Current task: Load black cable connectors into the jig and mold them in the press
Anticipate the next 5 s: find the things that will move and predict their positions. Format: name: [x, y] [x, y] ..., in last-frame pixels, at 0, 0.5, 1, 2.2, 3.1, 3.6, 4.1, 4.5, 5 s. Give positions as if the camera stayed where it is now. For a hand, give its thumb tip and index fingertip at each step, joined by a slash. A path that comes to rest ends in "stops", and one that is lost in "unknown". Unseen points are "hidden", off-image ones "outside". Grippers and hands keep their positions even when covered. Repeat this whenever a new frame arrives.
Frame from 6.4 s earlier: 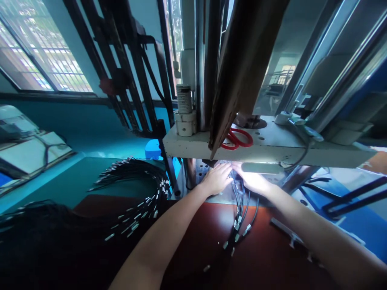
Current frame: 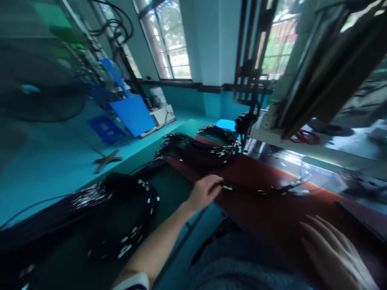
bunch of black cables with metal connectors: hidden [142, 169] [137, 169] [90, 165] [346, 281] [384, 285] [367, 275] [370, 270] [372, 274]
left hand: [219, 187]/[223, 182] [118, 174]/[114, 171] [141, 171]/[130, 171] [96, 169]/[91, 171] [261, 221]/[270, 222] outside/[369, 288] outside outside outside
right hand: [310, 244]/[302, 226] [196, 165]/[189, 159] [199, 145]/[195, 142] [235, 198]/[224, 192] [357, 273]/[330, 254] outside outside outside outside

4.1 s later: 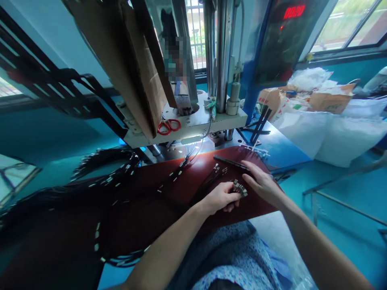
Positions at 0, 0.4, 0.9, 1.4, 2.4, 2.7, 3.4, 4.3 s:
long metal jig bar: [237, 165] [243, 172] [243, 171] [243, 172] [244, 171] [244, 171] [246, 171] [242, 171]
bunch of black cables with metal connectors: [230, 193] [228, 191] [230, 192] [225, 184] [228, 205] [228, 189] [227, 183] [228, 185]
left hand: [245, 196]/[242, 196] [244, 195]/[240, 194] [244, 197]/[240, 200] [242, 187]/[238, 187] [234, 201]/[232, 206] [243, 191]/[237, 197] [239, 183]/[235, 184] [240, 188]/[237, 187]
right hand: [244, 176]/[239, 164] [254, 188]/[254, 188] [247, 179]/[244, 191] stops

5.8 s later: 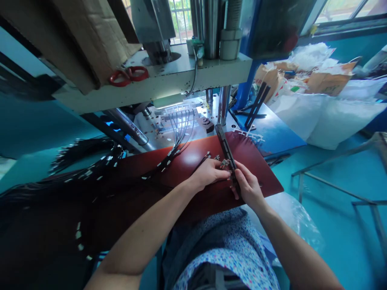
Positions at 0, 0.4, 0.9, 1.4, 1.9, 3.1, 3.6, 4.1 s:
long metal jig bar: [229, 160] [226, 160] [228, 159] [228, 159] [227, 159] [221, 163] [227, 160] [220, 164]
bunch of black cables with metal connectors: [218, 169] [214, 167] [212, 166] [214, 166] [214, 165] [206, 167] stops
left hand: [232, 175]/[230, 175] [228, 166]/[225, 169] [231, 168]/[225, 168] [227, 164]/[222, 172] [226, 164]/[222, 171] [221, 160]/[215, 163] [213, 152]/[208, 154] [215, 157]/[209, 161]
right hand: [236, 169]/[229, 160] [233, 170]/[228, 160] [235, 169]/[230, 160] [236, 170]/[230, 160] [234, 170]/[229, 160] [228, 174]/[224, 163] [235, 171]/[230, 161] [229, 174]/[224, 162]

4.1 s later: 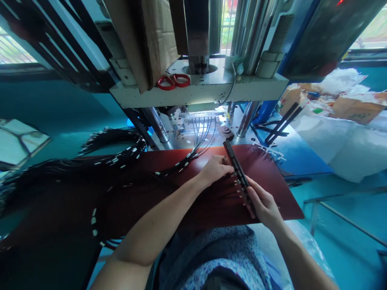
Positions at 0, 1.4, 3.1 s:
small bunch of black cables with white tags: [192, 155] [192, 155] [201, 155]
long metal jig bar: [239, 176] [229, 183] [221, 175]
bunch of black cables with metal connectors: [225, 177] [208, 185] [204, 181]
left hand: [235, 168]/[229, 170] [210, 165]/[207, 168] [202, 124]/[217, 132]
right hand: [248, 188]/[242, 175] [232, 191]/[227, 183] [220, 99]/[219, 107]

